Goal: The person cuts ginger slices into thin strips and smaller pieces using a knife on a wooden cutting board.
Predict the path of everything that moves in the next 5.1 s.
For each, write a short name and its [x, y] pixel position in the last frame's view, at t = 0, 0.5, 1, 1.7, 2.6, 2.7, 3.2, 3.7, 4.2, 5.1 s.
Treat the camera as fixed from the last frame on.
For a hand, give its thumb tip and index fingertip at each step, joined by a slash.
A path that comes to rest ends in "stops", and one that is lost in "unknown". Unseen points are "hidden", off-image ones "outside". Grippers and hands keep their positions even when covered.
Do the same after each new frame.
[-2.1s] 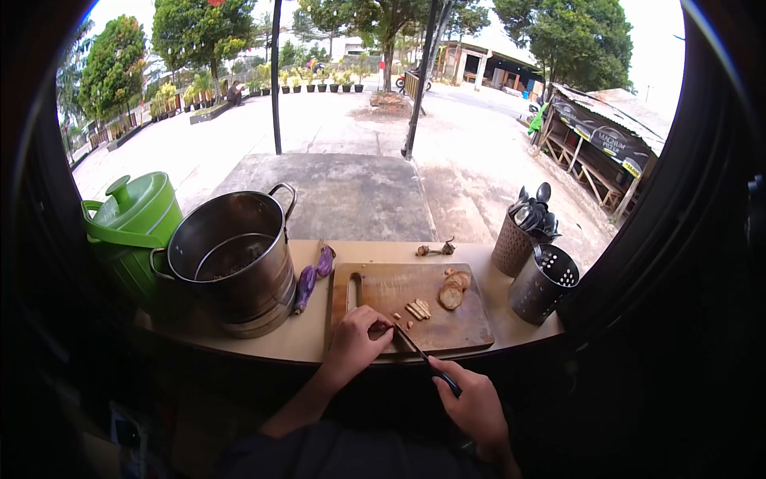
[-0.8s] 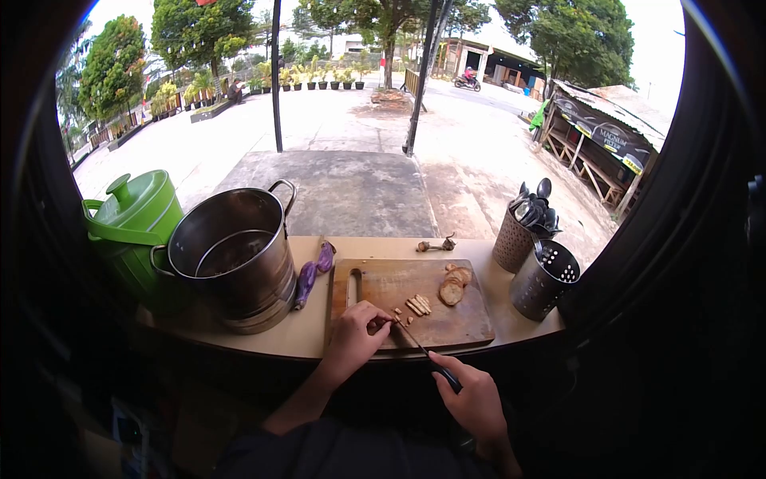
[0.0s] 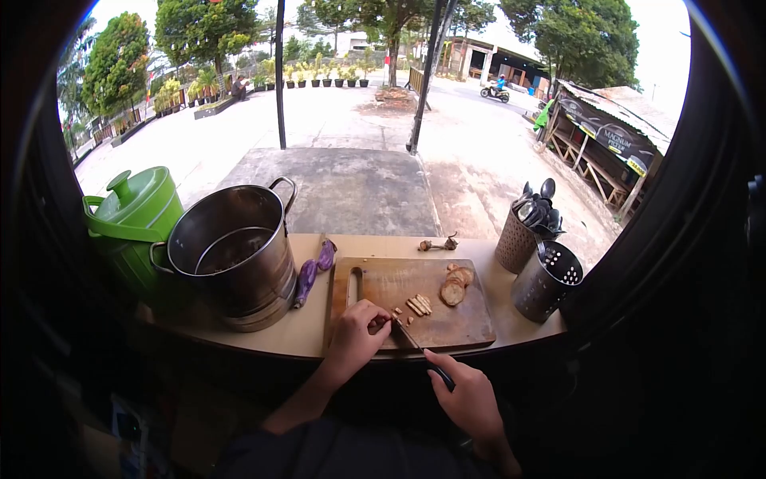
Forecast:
black-handled kitchen knife: [421, 350] [425, 349] [432, 349] [451, 354] [446, 352] [447, 351] [453, 352] [452, 354] [453, 352] [460, 352]
ginger strips, first bunch: [389, 319] [389, 318] [403, 319] [405, 320] [405, 317] [405, 318] [406, 316] [397, 299] [401, 287] hidden
left hand: [388, 324]/[386, 318] [388, 323]/[386, 318] [396, 327]/[402, 313] [393, 323]/[395, 314] [402, 315]/[393, 311] [403, 315]/[394, 311] [414, 325]/[406, 309] [394, 300]/[394, 296] [401, 286]/[400, 283] [413, 317]/[410, 306]
right hand: [431, 374]/[430, 352] [435, 370]/[434, 349] [444, 376]/[441, 352] [459, 378]/[459, 355] [455, 375]/[455, 353] [456, 375]/[456, 353] [460, 376]/[462, 353] [458, 378]/[459, 355] [461, 376]/[462, 354] [467, 376]/[469, 355]

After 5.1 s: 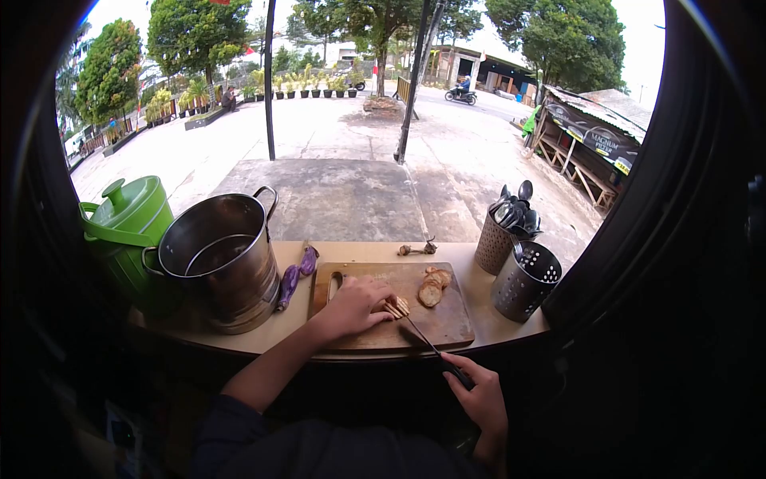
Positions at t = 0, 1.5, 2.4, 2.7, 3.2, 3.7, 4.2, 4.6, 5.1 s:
black-handled kitchen knife: [437, 351] [411, 347] [405, 344] [406, 343] [407, 347] [402, 345] [399, 341] [401, 328] [403, 338]
ginger strips, second bunch: [393, 309] [374, 321] stops
left hand: [391, 318]/[389, 308] [379, 324]/[374, 316] stops
right hand: [445, 375]/[446, 353] [420, 371]/[420, 349] [412, 363]/[411, 345] [417, 366]/[414, 346] [416, 370]/[412, 346] [412, 368]/[408, 346] [410, 361]/[405, 340] [409, 350]/[406, 327] [411, 356]/[408, 334]

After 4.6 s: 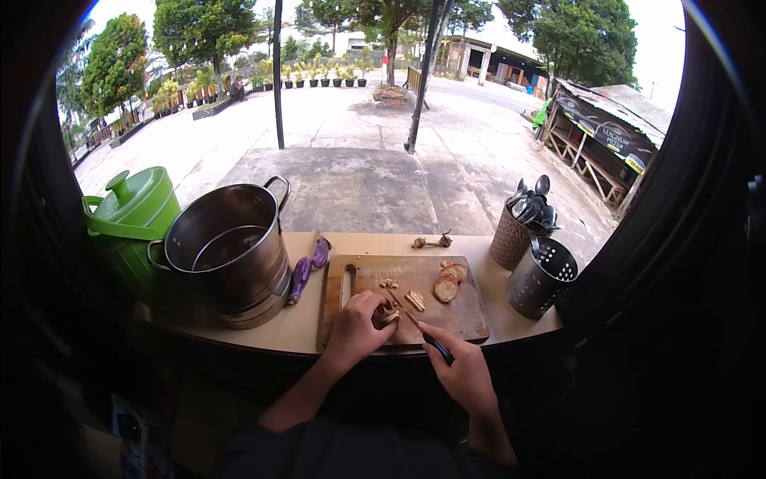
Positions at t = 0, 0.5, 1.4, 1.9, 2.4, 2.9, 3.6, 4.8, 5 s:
black-handled kitchen knife: [418, 325] [418, 335] [419, 326] [427, 344] [421, 344] [411, 334] [418, 344] [413, 343] [409, 341]
left hand: [394, 320]/[385, 309] [393, 321]/[386, 308] [397, 325]/[399, 297] [391, 324]/[381, 308] [389, 321]/[383, 315] stops
right hand: [425, 347]/[423, 324] [426, 353]/[424, 330] [426, 344]/[433, 323] [437, 369]/[436, 345] [432, 369]/[430, 348] [421, 356]/[419, 334] [428, 366]/[426, 344] [423, 366]/[421, 343] [419, 364]/[417, 342]

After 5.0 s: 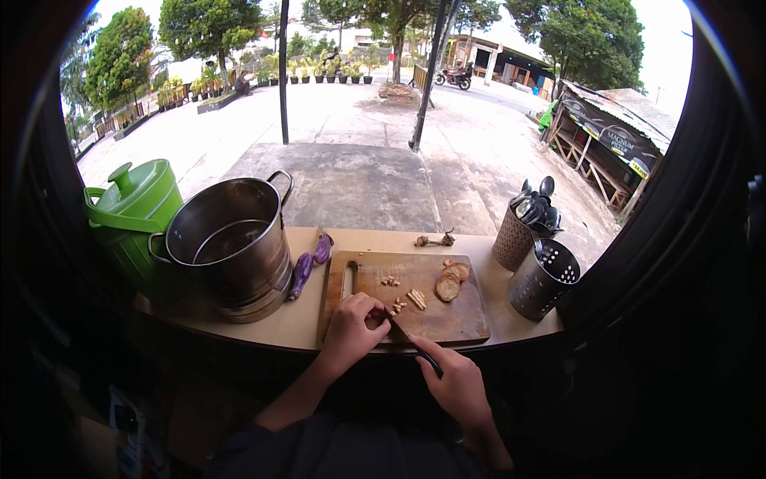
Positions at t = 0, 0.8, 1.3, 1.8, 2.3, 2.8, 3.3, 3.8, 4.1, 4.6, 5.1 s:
black-handled kitchen knife: [409, 339] [409, 327] [406, 333] [393, 318] [401, 329] [392, 317] [393, 320] [388, 316] [398, 311] [412, 327] [446, 347]
left hand: [386, 322]/[379, 312] [388, 320]/[379, 312] [386, 321]/[378, 311] [386, 320]/[377, 313] [383, 323]/[374, 310] [385, 321]/[376, 313] [383, 321]/[374, 307] [382, 321]/[374, 312] [382, 319]/[375, 312] [390, 328]/[400, 310] [396, 319]/[400, 294]
right hand: [419, 363]/[418, 340] [415, 346]/[414, 324] [414, 355]/[410, 331] [404, 341]/[400, 318] [407, 346]/[403, 322] [401, 339]/[398, 318] [402, 342]/[398, 319] [397, 339]/[395, 318] [404, 335]/[405, 312] [413, 339]/[431, 324] [447, 362]/[466, 349]

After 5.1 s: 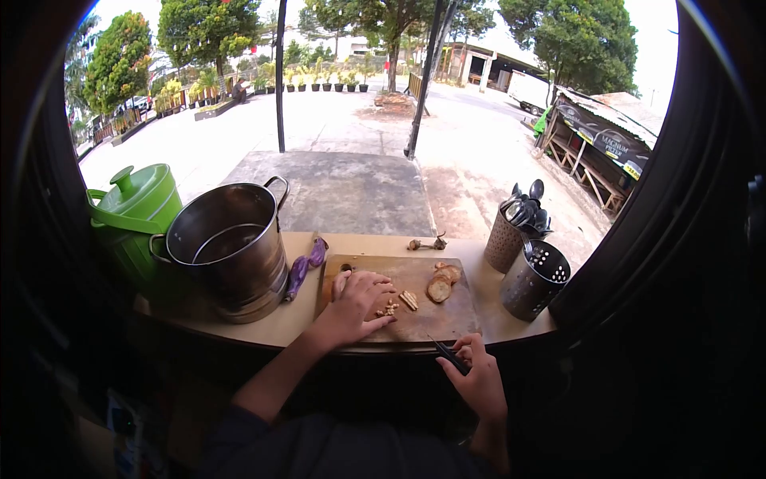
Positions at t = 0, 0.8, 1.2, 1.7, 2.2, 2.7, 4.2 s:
black-handled kitchen knife: [438, 346] [464, 346] [459, 345] [458, 348] [455, 350] [442, 349] [435, 344]
ginger strips, second bunch: [389, 308] [391, 292] stops
ginger strips, third bunch: [408, 301] [408, 301] [408, 301] [407, 301] [407, 315] [402, 321] [396, 316]
left hand: [389, 319]/[392, 295] [391, 300]/[393, 294] [384, 304]/[390, 276] [403, 310]/[405, 293] [404, 318]/[401, 306] [396, 328]/[390, 318] [398, 321]/[392, 311]
right hand: [439, 361]/[458, 348] [471, 375]/[484, 362] [466, 373]/[478, 359] [463, 374]/[476, 360] [463, 377]/[474, 364] [450, 372]/[461, 357] [438, 364]/[448, 347]

